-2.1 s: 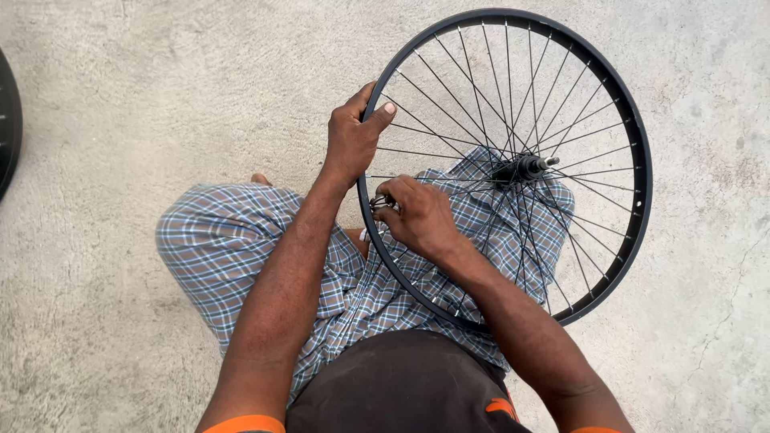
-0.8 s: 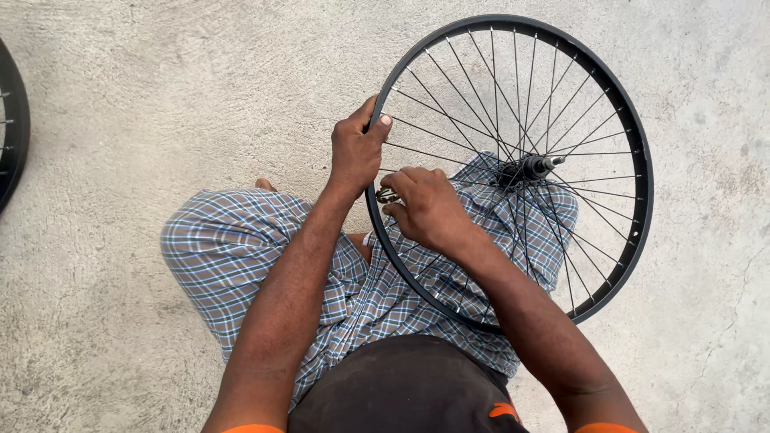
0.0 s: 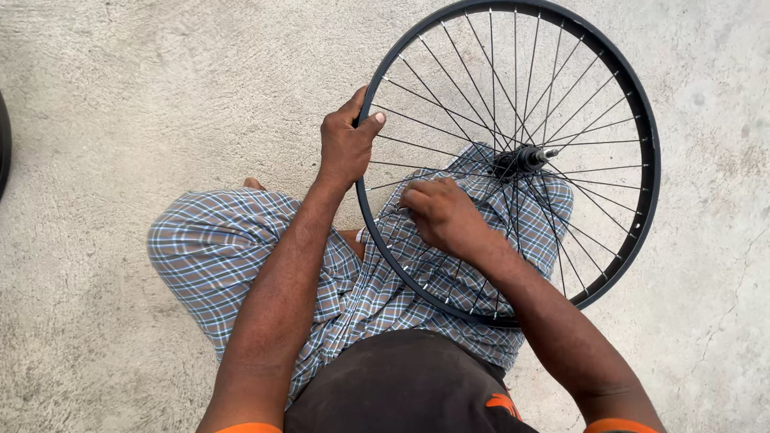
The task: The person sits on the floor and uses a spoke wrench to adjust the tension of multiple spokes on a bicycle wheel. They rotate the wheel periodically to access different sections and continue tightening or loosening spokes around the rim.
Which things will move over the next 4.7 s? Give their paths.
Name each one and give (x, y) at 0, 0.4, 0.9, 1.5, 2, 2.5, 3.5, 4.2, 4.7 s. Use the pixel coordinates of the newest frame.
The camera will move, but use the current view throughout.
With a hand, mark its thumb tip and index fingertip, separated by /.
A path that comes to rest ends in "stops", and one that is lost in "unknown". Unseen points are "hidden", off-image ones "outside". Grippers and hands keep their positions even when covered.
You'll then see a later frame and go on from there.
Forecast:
black spoked bicycle wheel: (509, 162) (508, 163) (494, 177) (498, 176) (496, 174) (496, 176) (503, 170) (509, 158) (510, 161)
round metal spoke wrench: (405, 204) (387, 218) (368, 187) (397, 190) (375, 219) (374, 219) (380, 159) (391, 157) (377, 190)
left hand: (384, 116)/(373, 84) (386, 118)/(375, 80) (374, 112)/(369, 97) (374, 118)/(370, 98) (375, 117)/(368, 95) (378, 120)/(372, 94) (367, 105)/(374, 100) (383, 114)/(379, 88) (382, 115)/(376, 90)
right hand: (409, 214)/(407, 209) (382, 228)/(381, 207) (363, 196)/(371, 182) (401, 204)/(403, 196) (376, 212)/(375, 209) (369, 213)/(378, 217) (375, 177)/(379, 153) (388, 163)/(394, 155) (382, 185)/(377, 178)

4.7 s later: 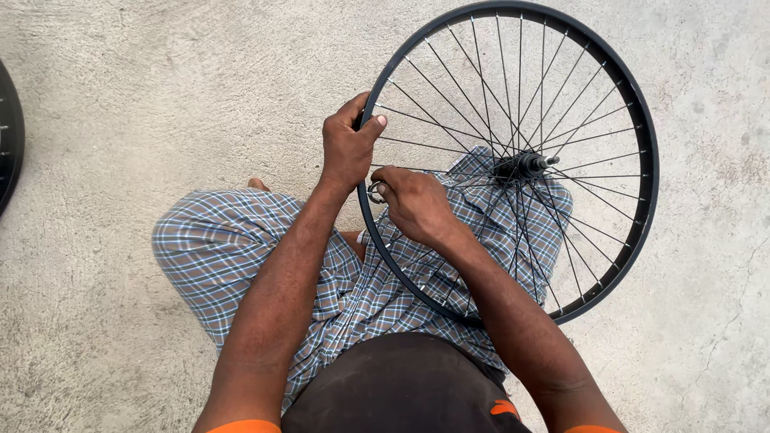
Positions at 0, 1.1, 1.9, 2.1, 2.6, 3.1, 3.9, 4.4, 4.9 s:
round metal spoke wrench: (378, 192) (386, 219) (376, 160) (377, 165) (391, 156) (379, 158) (392, 158) (377, 182) (380, 180)
left hand: (384, 119)/(379, 95) (387, 123)/(381, 89) (371, 111)/(378, 108) (372, 114)/(373, 100) (367, 100)/(374, 89) (371, 100)/(378, 89) (370, 100)/(372, 89) (367, 107)/(369, 97) (378, 116)/(372, 106)
right hand: (383, 187)/(379, 181) (388, 227)/(383, 206) (383, 166)/(381, 157) (383, 173)/(380, 158) (393, 161)/(390, 151) (378, 167)/(381, 156) (390, 168)/(397, 158) (374, 172)/(382, 182) (373, 189)/(383, 179)

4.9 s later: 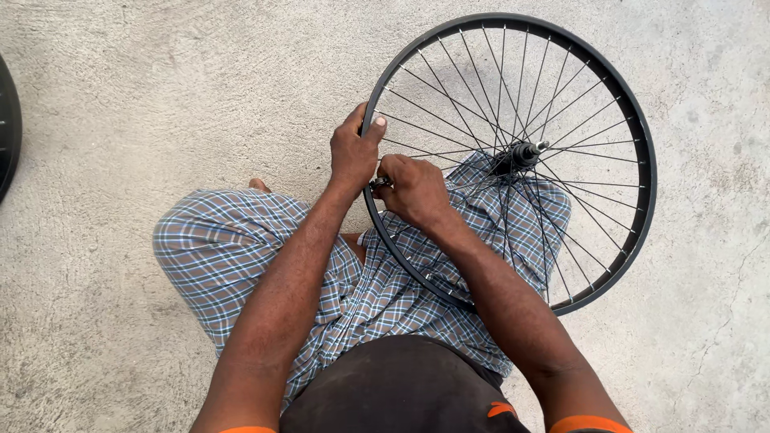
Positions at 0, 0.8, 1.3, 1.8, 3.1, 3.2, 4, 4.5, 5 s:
black spoked bicycle wheel: (511, 164) (507, 162) (509, 160) (518, 158) (511, 181) stops
round metal spoke wrench: (381, 183) (391, 200) (391, 207) (386, 204) (426, 159) (403, 172) (377, 178) (377, 186) (381, 179)
left hand: (380, 120)/(375, 109) (378, 127)/(369, 103) (381, 128)/(370, 101) (384, 119)/(374, 84) (366, 106)/(379, 112) (362, 108)/(374, 111) (381, 112)/(382, 101) (381, 126)/(379, 107) (370, 109)/(377, 99)
right hand: (375, 192)/(385, 182) (393, 200)/(390, 198) (386, 211)/(390, 198) (393, 203)/(395, 191) (423, 169)/(430, 163) (404, 179)/(410, 175) (383, 174)/(379, 164) (381, 189)/(381, 176) (387, 185)/(389, 177)

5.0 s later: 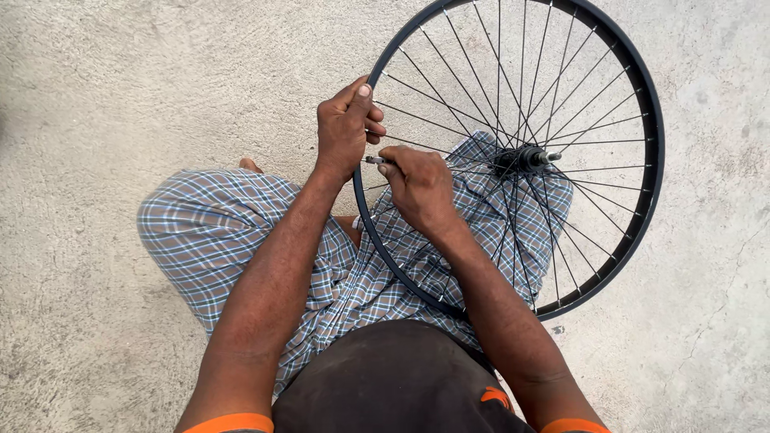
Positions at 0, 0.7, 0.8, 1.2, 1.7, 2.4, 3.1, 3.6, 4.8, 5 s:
round metal spoke wrench: (375, 160) (369, 161) (366, 163) (376, 162) (370, 161) (375, 166) (374, 159) (370, 161) (375, 186) (375, 184)
right hand: (382, 167)/(384, 158) (372, 150)/(372, 148) (369, 144)/(372, 156) (380, 154)/(379, 157) (373, 163)/(372, 157) (370, 184)/(373, 146) (380, 165)/(381, 159) (370, 173)/(373, 162) (375, 191)/(376, 183) (375, 198)/(377, 188)

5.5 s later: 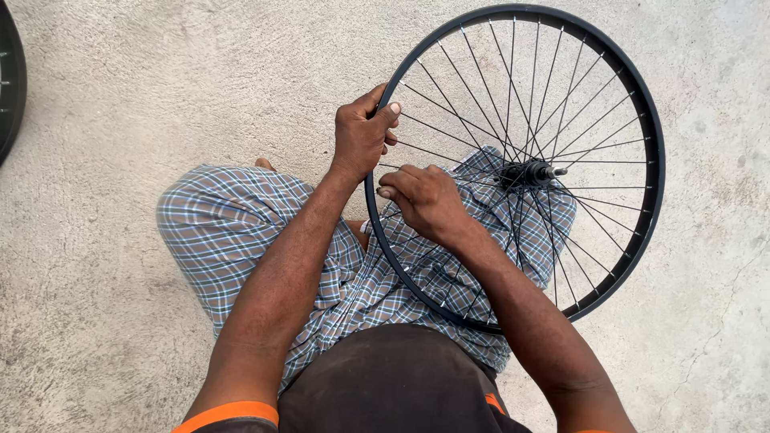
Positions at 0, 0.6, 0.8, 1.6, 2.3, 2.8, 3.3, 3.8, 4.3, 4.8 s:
black spoked bicycle wheel: (516, 171) (516, 170) (515, 171) (517, 172) (518, 172) (519, 172) (521, 174) (519, 160) (544, 156) (533, 159)
round metal spoke wrench: (384, 190) (405, 189) (385, 191) (400, 187) (385, 190) (387, 189) (391, 215) (384, 172) (396, 147) (391, 148)
right hand: (383, 190)/(385, 187) (413, 199)/(406, 185) (391, 204)/(389, 192) (403, 195)/(403, 187) (392, 200)/(388, 188) (383, 182)/(390, 187) (398, 212)/(395, 208) (393, 166)/(398, 171) (389, 164)/(400, 140) (381, 166)/(391, 151)

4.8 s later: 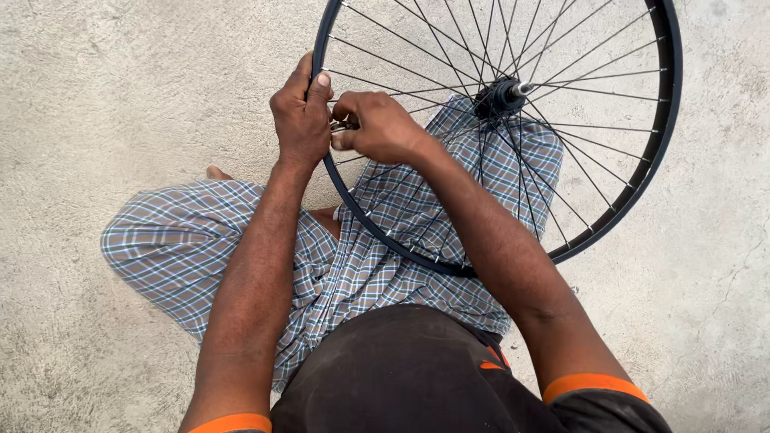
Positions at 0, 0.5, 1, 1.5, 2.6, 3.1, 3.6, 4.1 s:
round metal spoke wrench: (340, 124) (345, 121) (347, 160) (348, 164) (372, 175) (369, 181) (368, 186) (377, 154)
left hand: (327, 67)/(320, 40) (326, 74)/(321, 49) (332, 83)/(320, 53) stops
right hand: (333, 146)/(343, 126) (348, 133)/(354, 123) (353, 155)/(359, 160) (356, 160)/(355, 158) (379, 186)/(373, 174) (370, 179)/(371, 178) (368, 189)/(374, 178) (381, 163)/(385, 156)

